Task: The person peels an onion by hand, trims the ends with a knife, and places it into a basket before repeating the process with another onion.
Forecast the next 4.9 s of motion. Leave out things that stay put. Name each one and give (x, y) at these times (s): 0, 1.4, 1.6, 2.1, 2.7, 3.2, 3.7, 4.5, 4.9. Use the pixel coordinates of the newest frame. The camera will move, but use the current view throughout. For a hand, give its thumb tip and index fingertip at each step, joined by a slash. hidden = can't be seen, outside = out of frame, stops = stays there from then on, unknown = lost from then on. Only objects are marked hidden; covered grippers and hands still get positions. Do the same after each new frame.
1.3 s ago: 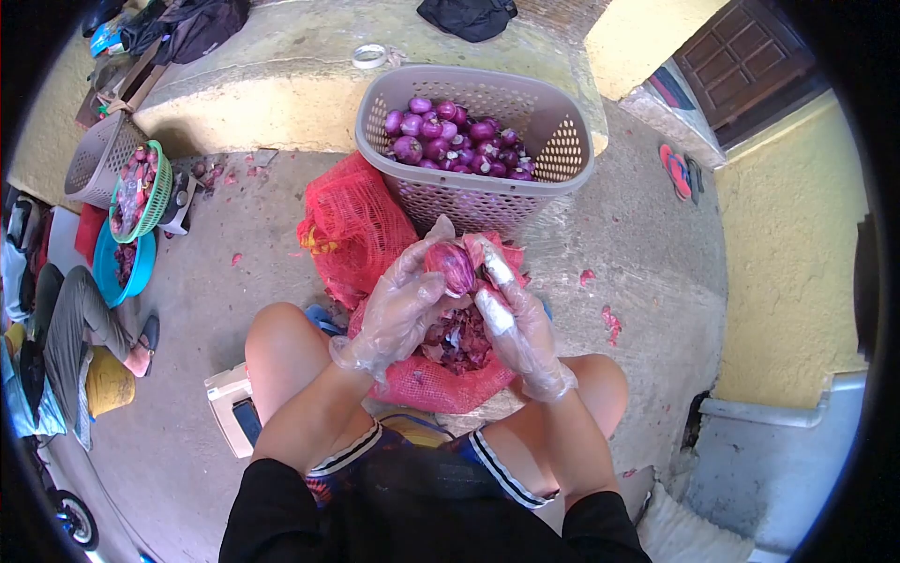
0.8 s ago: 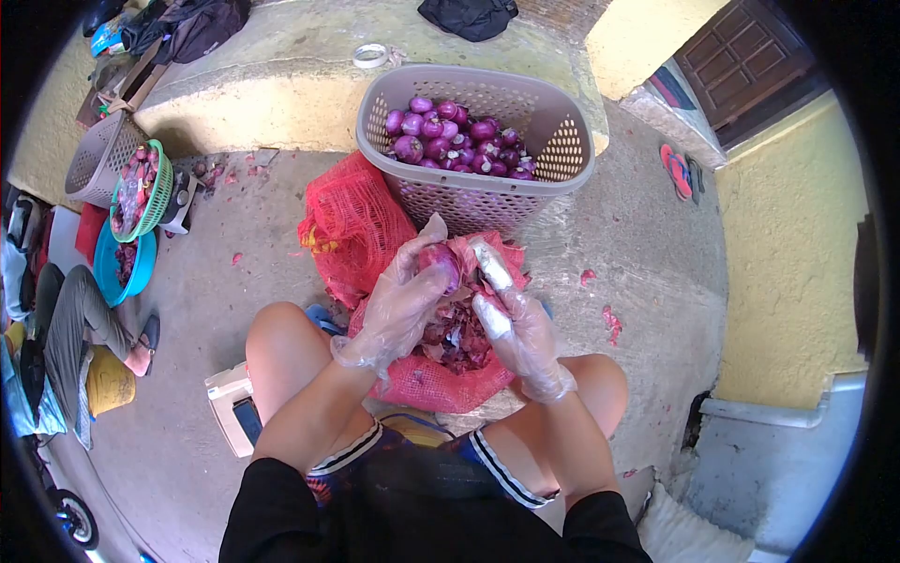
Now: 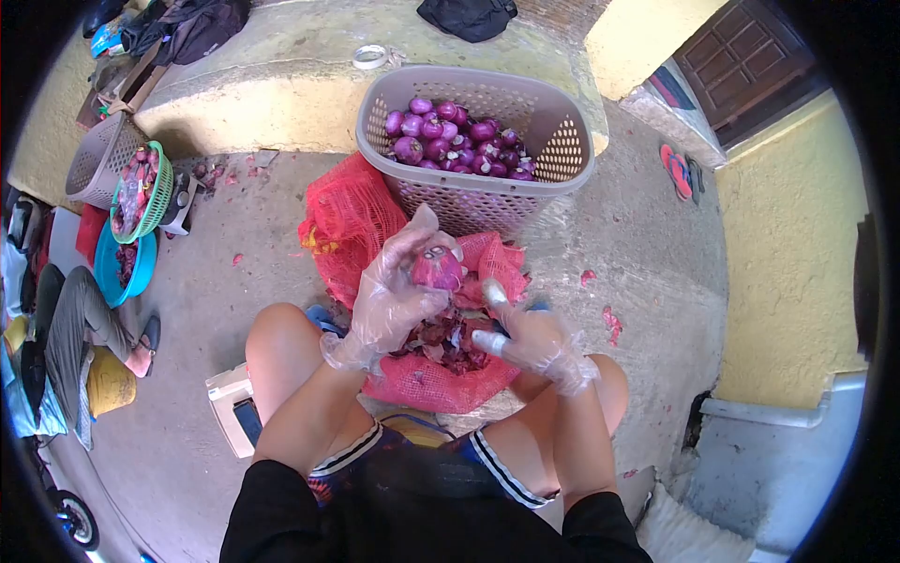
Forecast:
small blue-handled knife: (482, 322) (483, 298) (480, 292) (479, 293) (470, 298) (457, 303) (481, 303) (472, 283) (480, 289)
left hand: (446, 300)/(436, 229) (435, 274)/(432, 224) (442, 284)/(437, 233) (436, 278)/(435, 229) (425, 269)/(439, 226) (407, 253)/(437, 228) (417, 265)/(425, 217) (432, 274)/(434, 225) (427, 270)/(436, 222)
right hand: (481, 335)/(492, 281) (486, 311)/(457, 305) (487, 304)/(458, 304) (485, 308)/(449, 308) (475, 317)/(449, 309) (460, 325)/(439, 313) (474, 326)/(478, 276) (471, 309)/(469, 282) (478, 306)/(501, 240)

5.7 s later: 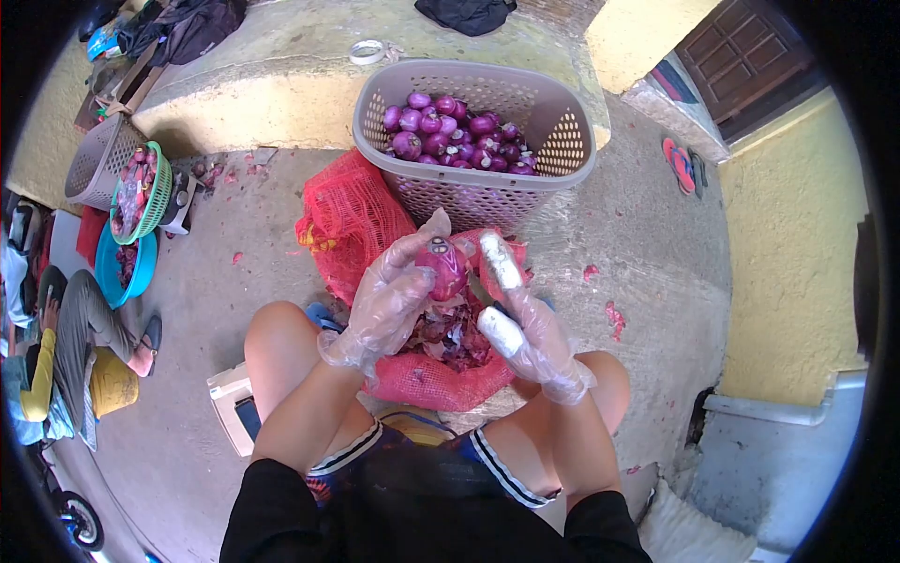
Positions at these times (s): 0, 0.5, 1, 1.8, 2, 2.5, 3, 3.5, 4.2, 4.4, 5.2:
small blue-handled knife: (484, 293) (483, 283) (475, 286) (472, 286) (479, 271) (468, 279) (490, 279) (470, 275) (480, 287) (468, 280) (488, 263)
left hand: (422, 274)/(440, 233) (421, 277)/(444, 240) (422, 276)/(440, 238) (433, 277)/(431, 223) (437, 281)/(431, 222) (440, 287)/(421, 215) (435, 281)/(418, 212) (444, 287)/(416, 217) (433, 279)/(412, 214) (436, 280)/(413, 215) (430, 271)/(425, 215)
right hand: (484, 309)/(491, 243) (482, 311)/(483, 264) (474, 314)/(467, 277) (468, 319)/(474, 271) (478, 298)/(486, 249) (466, 307)/(458, 278) (488, 289)/(497, 236) (463, 302)/(455, 284) (468, 311)/(489, 246) (465, 309)/(460, 281) (494, 286)/(491, 247)

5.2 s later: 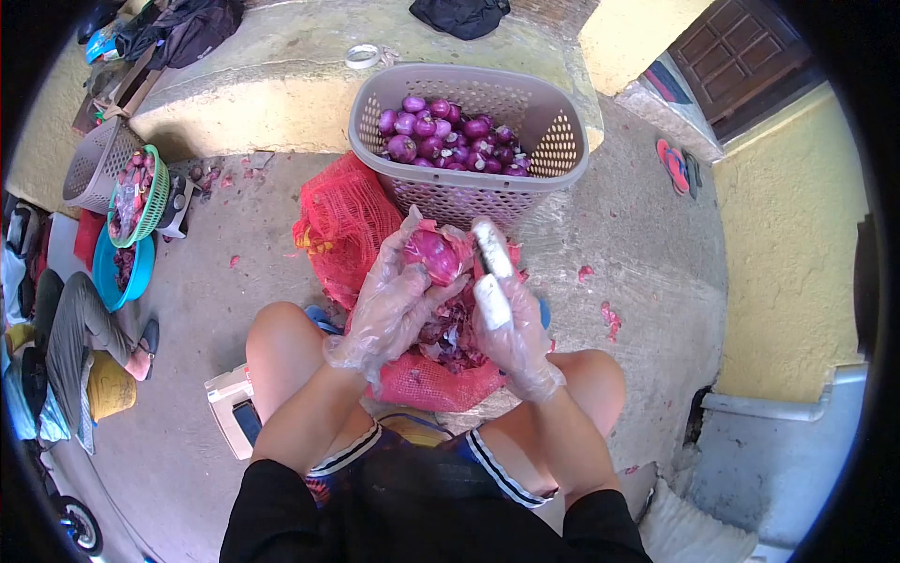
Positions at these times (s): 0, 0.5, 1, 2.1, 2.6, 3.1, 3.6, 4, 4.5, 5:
red onion: (432, 256) (439, 262) (428, 267) (444, 272) (432, 268) (429, 265) (423, 266) (425, 267) (438, 270) (437, 269)
small blue-handled knife: (481, 262) (467, 274) (456, 274) (479, 266) (465, 287) (468, 277) (454, 288) (459, 281) (480, 316) (471, 280)
left hand: (424, 270)/(419, 216) (431, 276)/(424, 218) (437, 275)/(424, 226) (461, 310)/(445, 241) (452, 304)/(428, 232) (434, 281)/(427, 239) (432, 286)/(424, 244) (425, 280)/(428, 244) (420, 278)/(436, 240) (444, 299)/(434, 234)
right hand: (487, 284)/(484, 247) (465, 300)/(474, 244) (458, 301)/(457, 279) (481, 287)/(477, 240) (468, 306)/(481, 242) (487, 291)/(464, 268) (450, 310)/(445, 268) (468, 292)/(450, 286) (487, 286)/(458, 303) (481, 280)/(462, 263)

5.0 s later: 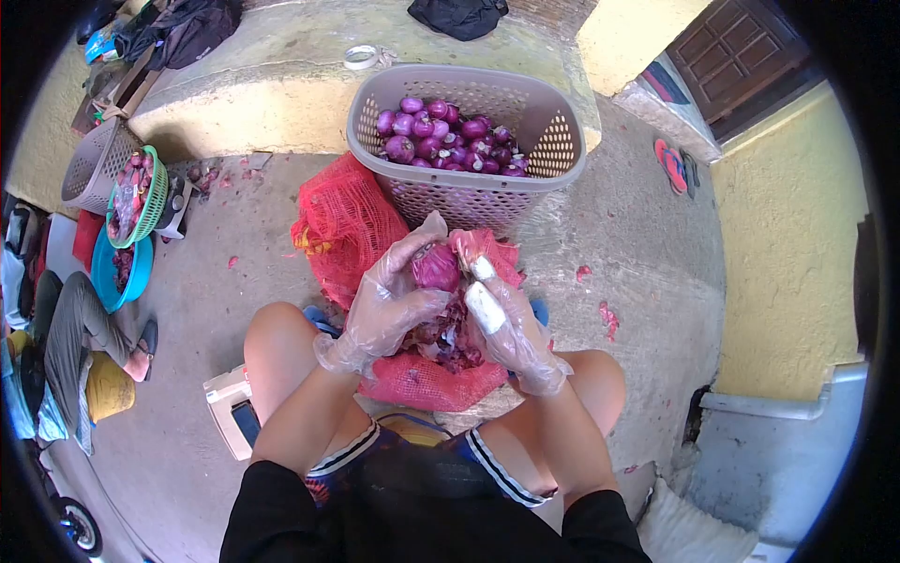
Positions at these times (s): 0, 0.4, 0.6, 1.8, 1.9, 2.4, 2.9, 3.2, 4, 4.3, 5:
red onion: (436, 267) (430, 264) (419, 263) (425, 256) (424, 256) (423, 260) (425, 259) (420, 259) (430, 264) (425, 261) (422, 261)
small blue-handled knife: (470, 279) (481, 268) (473, 277) (451, 288) (448, 288) (457, 286) (447, 290) (453, 282) (468, 275) (471, 268) (449, 287)
left hand: (442, 298)/(432, 233) (422, 284)/(429, 224) (428, 279)/(427, 225) (423, 268)/(427, 229) (423, 269)/(426, 227) (426, 271)/(430, 233) (425, 276)/(422, 229) (420, 268)/(427, 230) (427, 278)/(432, 226) (425, 270)/(416, 223) (427, 277)/(408, 223)
right hand: (479, 279)/(460, 262) (480, 280)/(474, 249) (476, 281)/(469, 248) (454, 309)/(481, 236) (449, 314)/(477, 240) (453, 307)/(467, 245) (449, 308)/(444, 278) (462, 295)/(443, 293) (465, 295)/(463, 258) (469, 287)/(475, 243) (451, 310)/(470, 250)

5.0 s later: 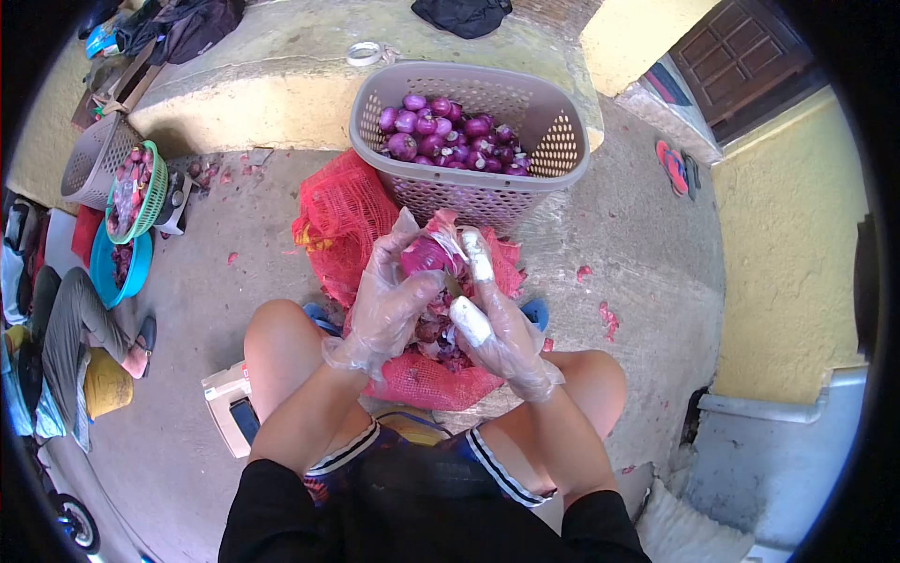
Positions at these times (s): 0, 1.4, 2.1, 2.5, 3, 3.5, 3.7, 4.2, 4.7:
red onion: (427, 260) (438, 268) (388, 286) (392, 243) (439, 108) hidden hidden hidden hidden
small blue-handled knife: (454, 287) (471, 278) (465, 307) (462, 330) (466, 325) (456, 320) (456, 315) (452, 314) (447, 314)
left hand: (432, 276)/(414, 222) (448, 305)/(431, 242) (375, 292)/(405, 253) (395, 227)/(398, 202) (432, 105)/(416, 87) (358, 253)/(344, 260) (376, 237)/(362, 227) (372, 248)/(367, 241) (358, 261)/(350, 244)
right hand: (456, 310)/(475, 249) (472, 285)/(467, 258) (480, 325)/(460, 281) (464, 347)/(482, 297) (465, 344)/(474, 301) (466, 341)/(464, 303) (470, 339)/(468, 300) (464, 334)/(460, 297) (460, 333)/(458, 296)

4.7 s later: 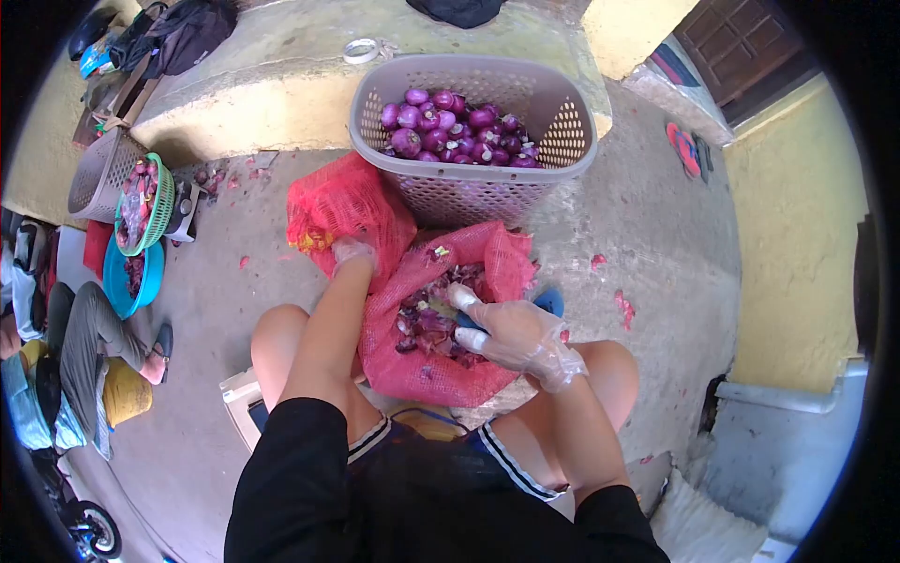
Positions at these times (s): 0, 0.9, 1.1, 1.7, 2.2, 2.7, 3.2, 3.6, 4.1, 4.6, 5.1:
small blue-handled knife: (453, 315) (457, 314) (462, 315) (458, 289) (487, 291) (483, 306) (486, 294) (525, 294) (490, 307) (505, 301) (484, 308)
red onion: hidden hidden hidden (420, 271) (442, 273) (448, 295) (470, 373) (450, 319) (423, 272) (435, 278) (455, 292)
left hand: (367, 260)/(359, 243) (373, 257)/(361, 246) (364, 251)/(352, 243) (439, 307)/(450, 242) (461, 307)/(473, 273) (450, 318)/(472, 305) (453, 384)/(490, 358) (451, 361)/(482, 292) (431, 256)/(445, 227) (428, 245)/(456, 227) (436, 247)/(473, 236)
right hand: (466, 334)/(465, 295) (468, 337)/(461, 288) (474, 337)/(469, 286) (470, 315)/(491, 236) (481, 326)/(494, 238) (472, 338)/(477, 256) (482, 307)/(478, 255) (511, 312)/(518, 246) (495, 329)/(500, 252) (491, 327)/(495, 262) (489, 326)/(501, 246)

